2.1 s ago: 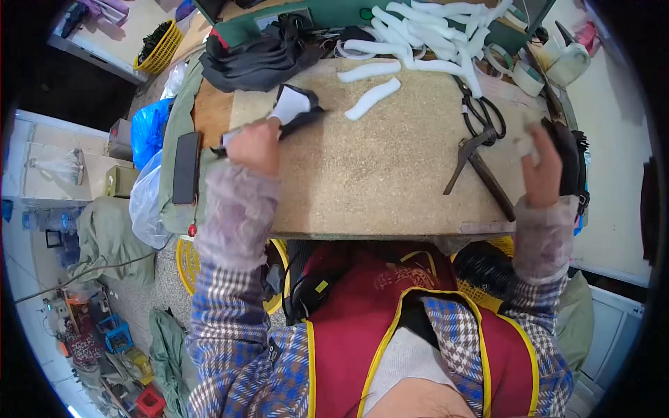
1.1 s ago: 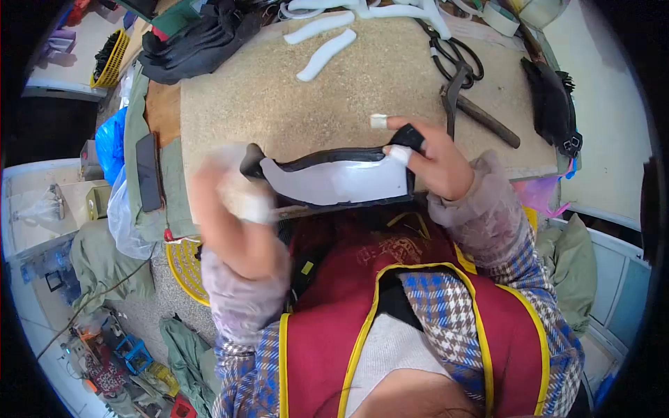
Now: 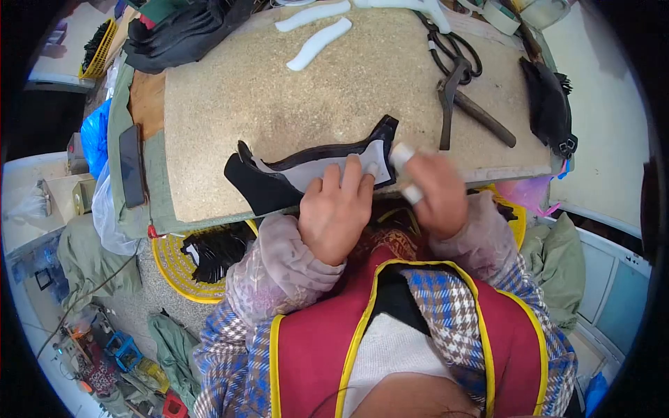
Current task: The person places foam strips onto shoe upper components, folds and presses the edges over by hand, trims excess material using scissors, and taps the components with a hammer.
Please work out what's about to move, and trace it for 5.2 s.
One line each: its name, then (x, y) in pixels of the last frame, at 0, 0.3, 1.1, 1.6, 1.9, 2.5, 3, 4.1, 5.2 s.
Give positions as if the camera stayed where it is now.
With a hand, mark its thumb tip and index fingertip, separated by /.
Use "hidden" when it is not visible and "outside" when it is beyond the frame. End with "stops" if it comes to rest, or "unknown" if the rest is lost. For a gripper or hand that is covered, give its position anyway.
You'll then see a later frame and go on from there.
black shoe upper with white lining: (314, 171) (307, 170) (314, 183) (318, 179) (320, 160) (323, 154) (320, 161) (324, 159) (326, 167)
black-handled scissors: (446, 47) (446, 47) (446, 47) (446, 47) (446, 47) (446, 47) (439, 45) (341, 186) (360, 157)
cobbler's hammer: (469, 107) (469, 107) (469, 107) (469, 107) (469, 107) (505, 113) hidden (506, 103) (506, 103)
left hand: (357, 197)/(365, 175) (338, 209)/(340, 187) (300, 222)/(297, 200) (236, 195)/(221, 195) (229, 171)/(242, 180) (219, 142)/(242, 145) (255, 134)/(242, 141) (273, 155)/(275, 140) (283, 150)/(285, 154)
right hand: (407, 186)/(405, 163) (358, 198)/(351, 166) (372, 36)/(342, 19) (458, 43)/(451, 22) (483, 70)/(481, 57) (521, 143)/(516, 118) (468, 69)/(460, 46) (368, 223)/(372, 169) (366, 200)/(381, 148)

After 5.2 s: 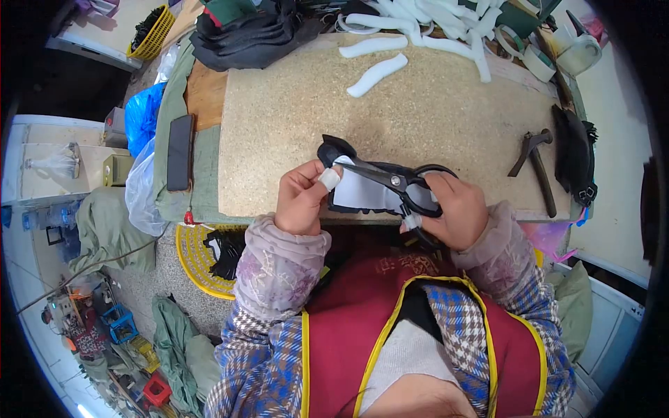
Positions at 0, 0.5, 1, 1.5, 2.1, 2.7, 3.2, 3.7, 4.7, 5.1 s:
black shoe upper with white lining: (374, 190) (390, 188) (381, 219) (354, 186) (347, 168) (345, 162) (377, 196) (370, 200) (373, 195) (382, 194)
white foam strip: (376, 74) (376, 74) (376, 74) (386, 81) (440, 79) (492, 109) (531, 118) (362, 168) (365, 172) (372, 171)
black-handled scissors: (406, 186) (465, 143) (465, 88) (476, 103) (488, 120) stops
left hand: (339, 168)/(341, 172) (332, 172)/(328, 179) (320, 190)/(309, 187) (343, 222)/(340, 193) (325, 196)/(329, 175) (312, 176)/(326, 160) (354, 228)/(360, 211) (335, 235)/(339, 215) (344, 223)/(343, 200) (358, 204)/(353, 193)
right hand: (404, 225)/(424, 181) (461, 163)/(469, 140) (473, 103)/(460, 83) (416, 85)/(406, 64) (454, 114)/(444, 105) (493, 140)/(482, 133) (529, 152)/(518, 137) (397, 171)/(391, 158) (394, 165)/(387, 155) (399, 173)/(390, 156)

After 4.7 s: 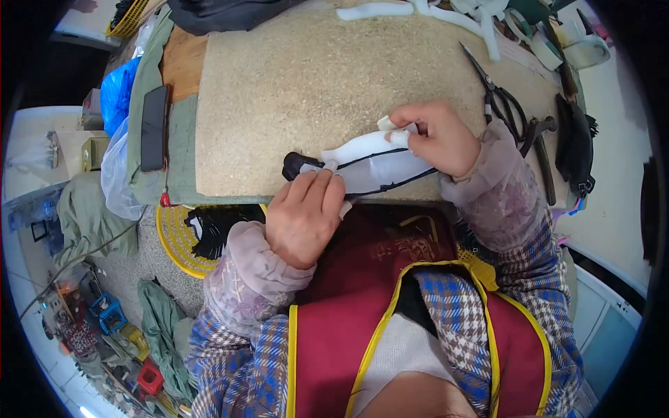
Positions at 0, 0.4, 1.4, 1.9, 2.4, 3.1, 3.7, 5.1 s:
black shoe upper with white lining: (371, 171) (383, 170) (385, 166) (366, 208) (377, 176) (384, 171) (384, 168) (371, 169)
white foam strip: (365, 145) (374, 144) (381, 141) (354, 176) (385, 161) hidden hidden hidden
left hand: (339, 203)/(339, 177) (355, 181)/(350, 168) (360, 143)/(355, 126) (345, 105)/(350, 107) (367, 169)/(363, 143) (361, 152)/(370, 131) (377, 178)/(379, 179) (369, 193)/(377, 179)
right hand: (396, 139)/(388, 128) (402, 147)/(394, 129) (405, 185)/(394, 165) (415, 208)/(401, 187) (406, 210)/(404, 190) (409, 158)/(404, 141) (402, 167)/(397, 139) (413, 165)/(424, 162)

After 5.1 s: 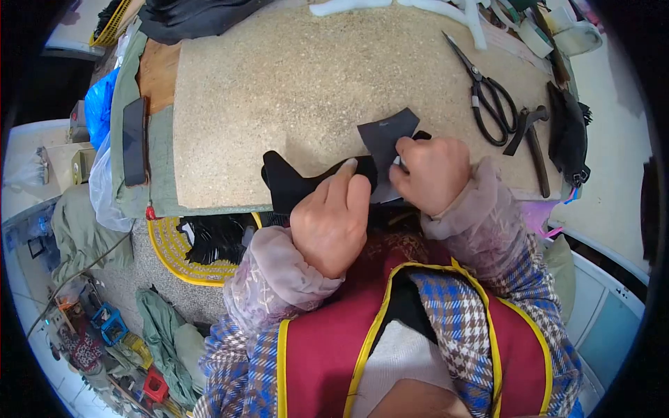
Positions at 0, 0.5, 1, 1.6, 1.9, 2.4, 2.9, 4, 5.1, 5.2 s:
black shoe upper with white lining: (350, 172) (350, 175) (350, 181) (349, 182) (351, 182) (354, 185) (356, 184) (364, 180) (343, 183) (340, 182)
left hand: (349, 198)/(356, 184) (369, 196)/(368, 197) (380, 200)/(384, 192) (393, 203)/(396, 191) (394, 207)/(396, 198) (396, 207)/(406, 184) (397, 205)/(407, 185) (354, 175)/(332, 162) (274, 190)/(288, 176) (273, 194)/(284, 180)
right hand: (395, 165)/(407, 161) (398, 168)/(412, 164) (415, 171)/(421, 162) (425, 159)/(423, 147) (417, 159)/(423, 152) (419, 155)/(415, 147) (419, 156)/(414, 142) (370, 201)/(363, 187) (338, 221)/(335, 211) (335, 221)/(334, 212)

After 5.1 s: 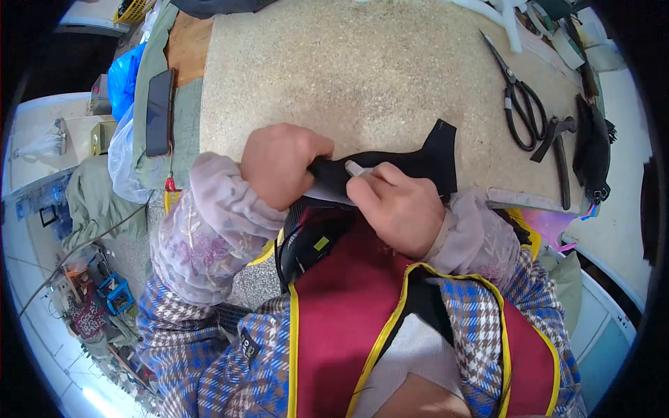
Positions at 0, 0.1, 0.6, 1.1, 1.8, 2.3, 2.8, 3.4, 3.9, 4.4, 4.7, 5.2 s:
left hand: (303, 170)/(318, 156) (301, 174)/(314, 160) (307, 166)/(313, 150) (309, 161)/(314, 150) (284, 154)/(291, 136) (286, 143)/(282, 139) (312, 155)/(300, 128) (333, 208)/(344, 179) (379, 185)/(382, 174) (378, 196)/(382, 183) (404, 199)/(406, 180) (410, 195)/(419, 176)
right hand: (365, 206)/(364, 196) (363, 207)/(363, 198) (364, 195)/(361, 187) (364, 198)/(355, 189) (351, 201)/(345, 186) (349, 205)/(345, 188) (349, 207)/(345, 191) (391, 185)/(384, 169) (414, 197)/(401, 148) (460, 189)/(445, 175) (460, 189)/(448, 185) (455, 165)/(450, 156)

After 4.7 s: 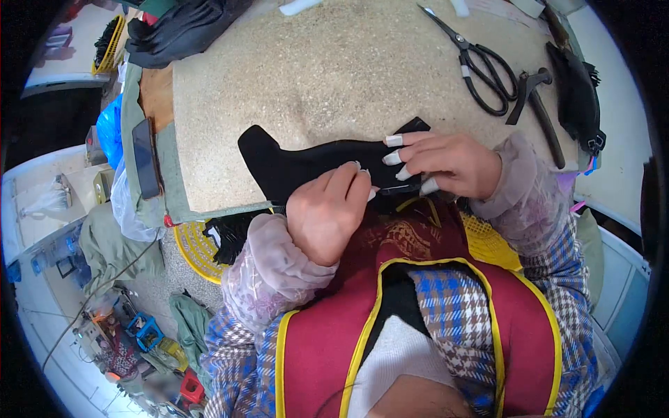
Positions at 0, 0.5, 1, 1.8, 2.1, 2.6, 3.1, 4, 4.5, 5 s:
black shoe upper with white lining: (332, 164) (333, 163) (339, 159) (333, 179) (342, 166) (383, 154) (380, 151) (369, 148) (281, 127) (303, 143)
cobbler's hammer: (537, 106) (537, 106) (537, 106) (537, 106) (537, 106) (560, 100) (460, 116) (475, 91) (501, 97) (523, 117)
left hand: (368, 196)/(363, 177) (372, 191)/(375, 170) (361, 171)/(367, 155) (297, 213)/(307, 192) (308, 219)/(316, 197) (363, 212)/(370, 188) (372, 208)/(377, 184) (345, 211)/(343, 195) (315, 166)/(300, 141) (305, 163)/(298, 134)
right hand: (428, 173)/(411, 172) (418, 150)/(410, 141) (407, 169)/(400, 151) (402, 188)/(371, 186) (490, 132)/(484, 109) (534, 92)/(541, 68) (430, 129)/(417, 104) (447, 98)/(425, 69) (504, 99)/(503, 66) (347, 171)/(338, 137)

